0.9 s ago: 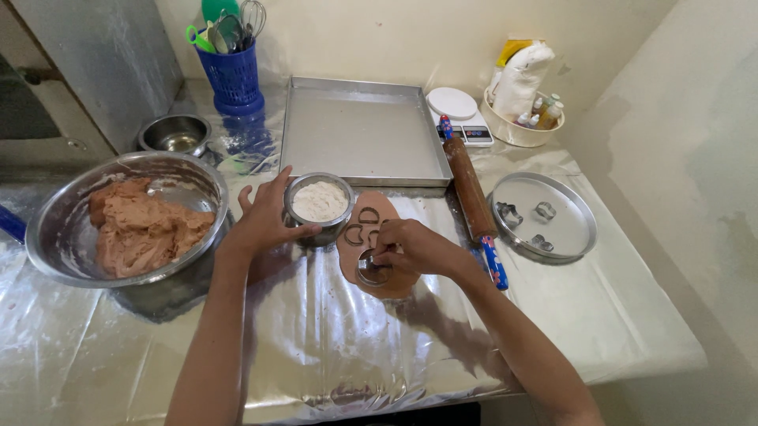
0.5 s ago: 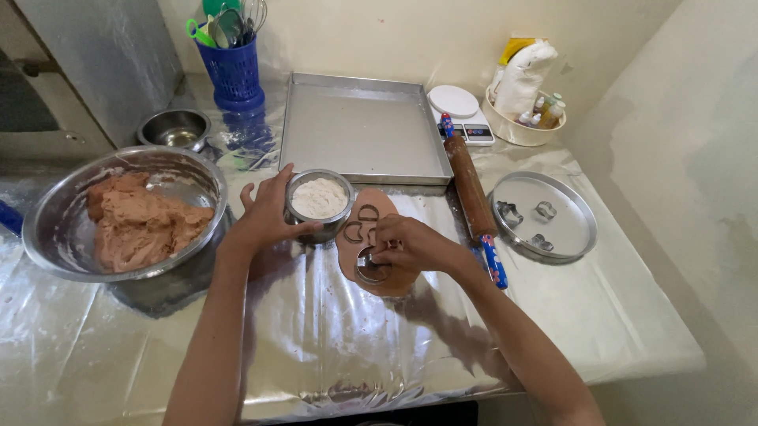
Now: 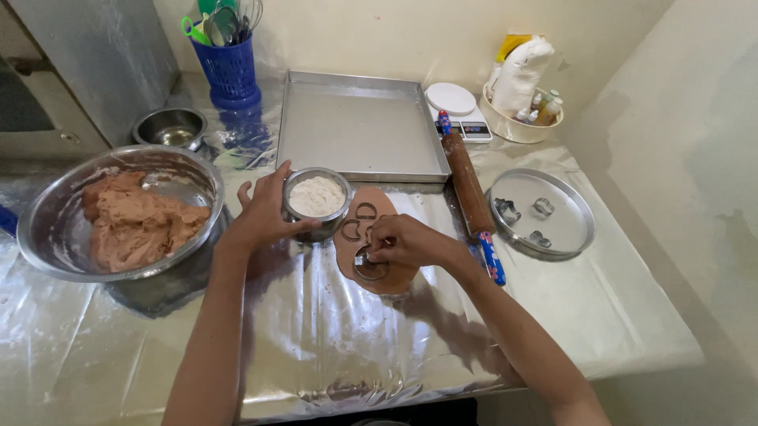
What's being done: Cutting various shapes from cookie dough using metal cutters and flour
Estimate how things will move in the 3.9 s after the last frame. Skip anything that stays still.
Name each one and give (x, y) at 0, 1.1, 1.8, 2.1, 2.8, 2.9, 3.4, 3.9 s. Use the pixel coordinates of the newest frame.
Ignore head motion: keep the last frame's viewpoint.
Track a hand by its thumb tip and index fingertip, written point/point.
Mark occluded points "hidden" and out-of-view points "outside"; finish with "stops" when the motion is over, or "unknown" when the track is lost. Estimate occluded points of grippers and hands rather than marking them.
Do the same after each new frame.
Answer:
small steel bowl of flour: (316, 201) (319, 201) (318, 202) (318, 199) (278, 194) (275, 192) (263, 178) hidden
left hand: (320, 231)/(286, 164) (334, 225)/(294, 163) (330, 226)/(294, 160) (340, 225)/(294, 158) (304, 213)/(245, 153) (301, 209)/(240, 151) (289, 197)/(248, 138) (272, 181)/(250, 143)
right hand: (372, 262)/(377, 254) (372, 248)/(376, 228) (367, 260)/(377, 226) (367, 260)/(377, 225) (390, 198)/(399, 181) (394, 195)/(403, 179) (398, 197)/(401, 192) (399, 198)/(399, 195)

